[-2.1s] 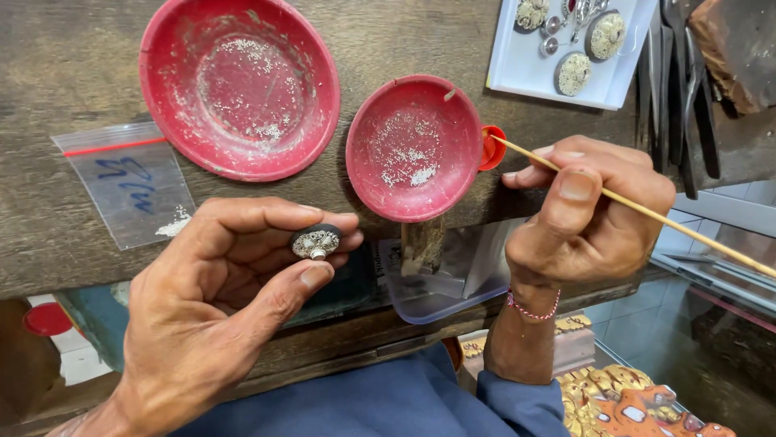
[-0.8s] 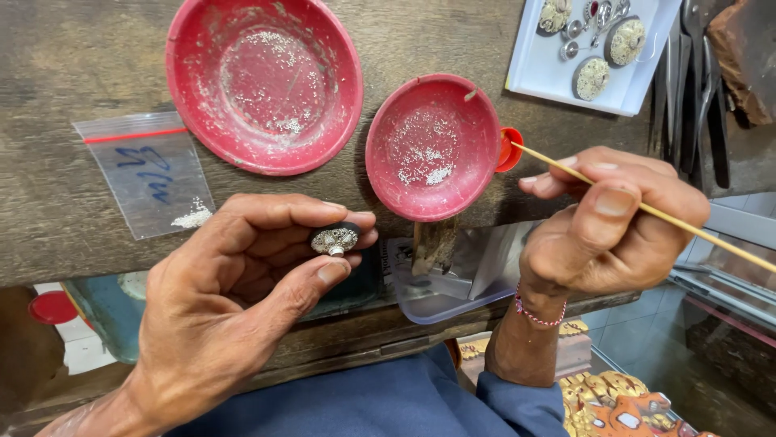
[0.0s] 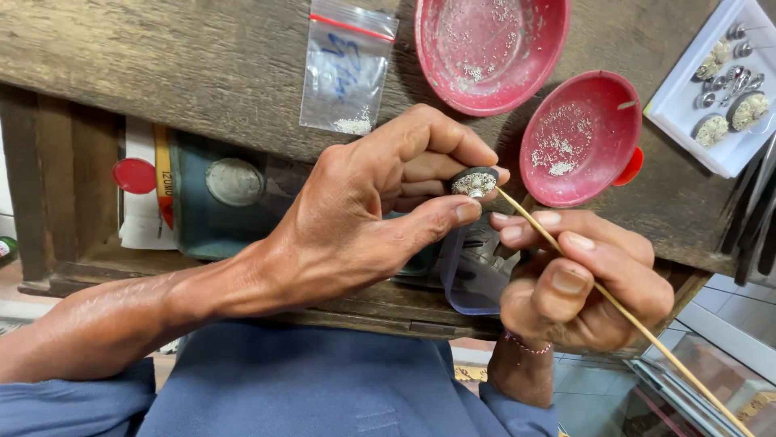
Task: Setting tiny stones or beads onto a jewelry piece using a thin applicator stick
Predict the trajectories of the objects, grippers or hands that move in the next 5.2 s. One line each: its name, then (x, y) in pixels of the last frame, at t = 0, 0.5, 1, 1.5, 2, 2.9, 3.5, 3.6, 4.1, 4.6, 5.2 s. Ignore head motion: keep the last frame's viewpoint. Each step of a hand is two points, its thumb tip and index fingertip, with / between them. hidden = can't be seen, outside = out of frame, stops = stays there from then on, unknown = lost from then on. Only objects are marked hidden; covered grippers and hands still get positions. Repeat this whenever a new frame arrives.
thin wooden applicator stick: (612, 301) (614, 301) (600, 303) (602, 302) (602, 297) (679, 249) (670, 240) (670, 240) (671, 259) (635, 274) (632, 272)
right hand: (581, 268)/(589, 247) (574, 259)/(580, 244) (558, 255)/(567, 244) (564, 259)/(568, 244) (567, 259)/(569, 240) (643, 204)/(631, 206) (631, 198)/(619, 196) (632, 196)/(616, 197) (650, 233)/(638, 224) (615, 256)/(594, 238) (601, 250)/(589, 233)

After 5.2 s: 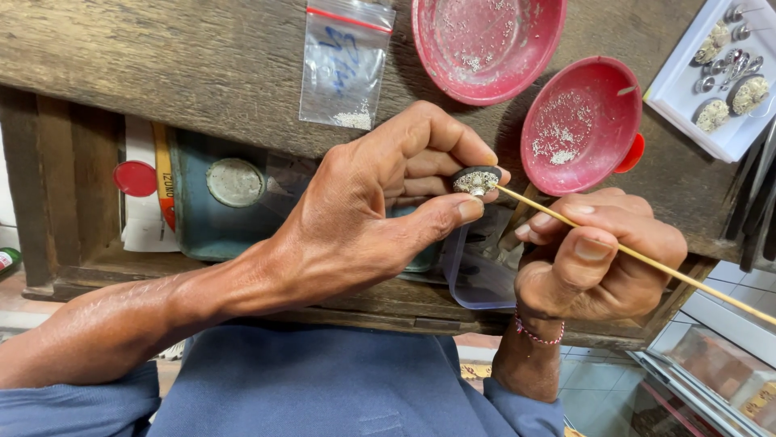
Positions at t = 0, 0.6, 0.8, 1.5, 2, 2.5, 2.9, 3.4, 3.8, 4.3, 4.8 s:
round silver filigree jewelry piece on a dark base: (477, 180) (474, 179) (475, 180) (474, 176) (477, 178) (475, 169) (477, 161) (480, 158) (476, 159) (466, 162) (463, 166)
thin wooden applicator stick: (635, 254) (632, 251) (632, 252) (635, 257) (644, 280) (633, 275) (633, 268) (600, 279) (587, 291) (582, 289) (580, 293)
left hand: (480, 204)/(487, 164) (476, 202)/(483, 163) (477, 203)/(484, 163) (483, 200)/(484, 161) (480, 216)/(480, 160) (467, 210)/(488, 144) (477, 205)/(493, 135) (485, 205)/(478, 133) (491, 205)/(472, 132) (478, 190)/(463, 142) (480, 193)/(462, 148)
right hand: (603, 232)/(591, 218) (604, 227)/(589, 216) (605, 232)/(592, 217) (616, 240)/(595, 217) (630, 263)/(615, 224) (621, 254)/(606, 224) (618, 248)/(610, 222) (581, 268)/(590, 238) (569, 278)/(582, 254) (567, 269)/(575, 244) (564, 267)/(570, 242)

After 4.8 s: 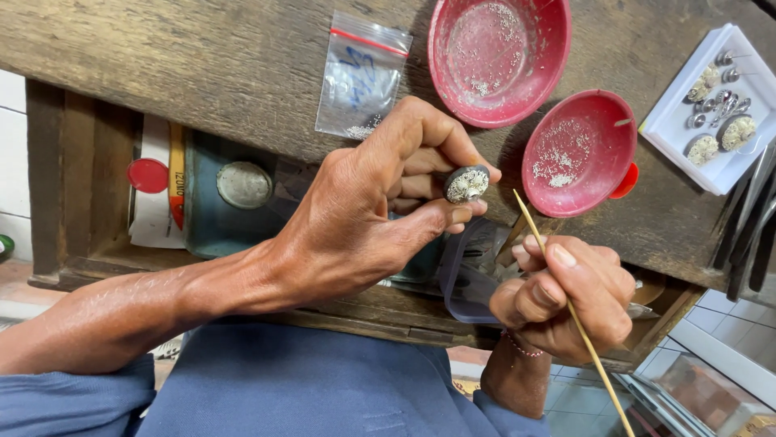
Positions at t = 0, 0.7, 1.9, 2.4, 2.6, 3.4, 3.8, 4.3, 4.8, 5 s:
round silver filigree jewelry piece on a dark base: (467, 183) (465, 185) (470, 183) (473, 178) (481, 179) (494, 201) stops
thin wooden applicator stick: (571, 310) (568, 306) (565, 302) (571, 304) (649, 308) (767, 250) (760, 251) (754, 251) stops
left hand: (481, 209)/(466, 167) (474, 213)/(470, 167) (450, 210)/(477, 165) (451, 207)/(485, 156) (477, 215)/(491, 156) (483, 228)/(494, 178) (480, 232)/(490, 181) stops
right hand: (557, 284)/(563, 261) (555, 278)/(559, 256) (546, 284)/(555, 257) (547, 287)/(568, 273) (634, 291)/(644, 266) (746, 216)/(717, 213) (730, 213)/(707, 208) (723, 211)/(700, 209) (718, 210)/(697, 209) (728, 213)/(700, 213)

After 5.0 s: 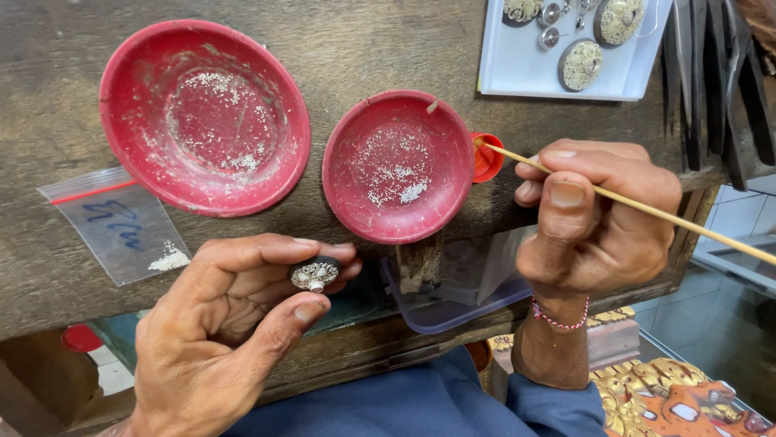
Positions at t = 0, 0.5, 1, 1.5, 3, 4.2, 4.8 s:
round silver filigree jewelry piece on a dark base: (315, 273) (310, 275) (253, 301) (239, 311) (239, 311) (266, 293) (244, 296)
thin wooden applicator stick: (628, 202) (632, 212) (470, 378) (427, 388) (414, 385) (518, 298) (442, 301)
left hand: (315, 309)/(304, 252) (310, 308)/(295, 253) (264, 326)/(256, 282) (250, 335)/(242, 294) (246, 335)/(240, 289) (270, 319)/(272, 275) (243, 321)/(253, 276)
right hand: (575, 173)/(567, 168) (614, 204)/(599, 180) (429, 367)/(451, 320) (377, 348)/(385, 319) (351, 341)/(361, 303) (455, 251)/(478, 237) (422, 307)/(444, 253)

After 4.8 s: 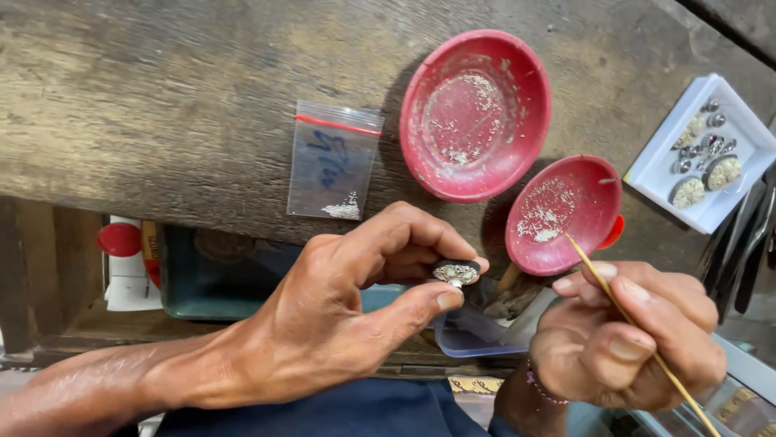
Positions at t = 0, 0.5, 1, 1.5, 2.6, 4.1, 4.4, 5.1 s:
round silver filigree jewelry piece on a dark base: (457, 273) (446, 266) (442, 263) (442, 263) (445, 263) (444, 269) (444, 269) (453, 267)
thin wooden applicator stick: (644, 337) (606, 280) (593, 275) (587, 273) (611, 357) (605, 356) (604, 352) (671, 353)
left hand: (452, 294)/(470, 259) (442, 287)/(457, 250) (438, 285)/(453, 244) (436, 284)/(455, 244) (444, 287)/(455, 250) (444, 292)/(455, 255) (444, 291)/(454, 254) (450, 293)/(455, 253)
right hand: (643, 337)/(635, 300) (565, 227)/(575, 224) (537, 214)/(551, 215) (530, 217)/(541, 212) (575, 338)/(592, 313) (560, 331)/(561, 301) (556, 326)/(553, 296) (655, 341)/(657, 319)

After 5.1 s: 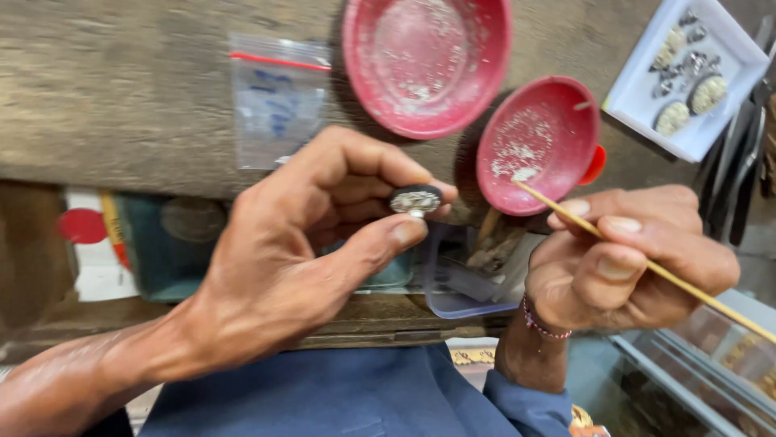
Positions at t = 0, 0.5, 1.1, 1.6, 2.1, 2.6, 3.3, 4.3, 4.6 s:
round silver filigree jewelry piece on a dark base: (415, 200) (439, 213) (436, 211) (436, 213) (437, 213) (435, 212) (426, 221) stops
thin wooden applicator stick: (649, 265) (655, 234) (644, 225) (642, 227) (641, 227) (649, 248) (592, 294) (589, 288) (587, 289)
left hand: (414, 229)/(415, 186) (436, 244)/(448, 192) (434, 240)/(444, 188) (435, 241)/(445, 191) (434, 241)/(446, 190) (435, 239)/(450, 193) (428, 245)/(438, 201) stops
right hand: (630, 252)/(635, 234) (620, 204)/(618, 203) (609, 201)/(608, 195) (610, 202)/(609, 197) (602, 203)/(597, 195) (635, 230)/(629, 221) (559, 273)/(560, 251) (549, 262)/(549, 245) (553, 272)/(554, 252)

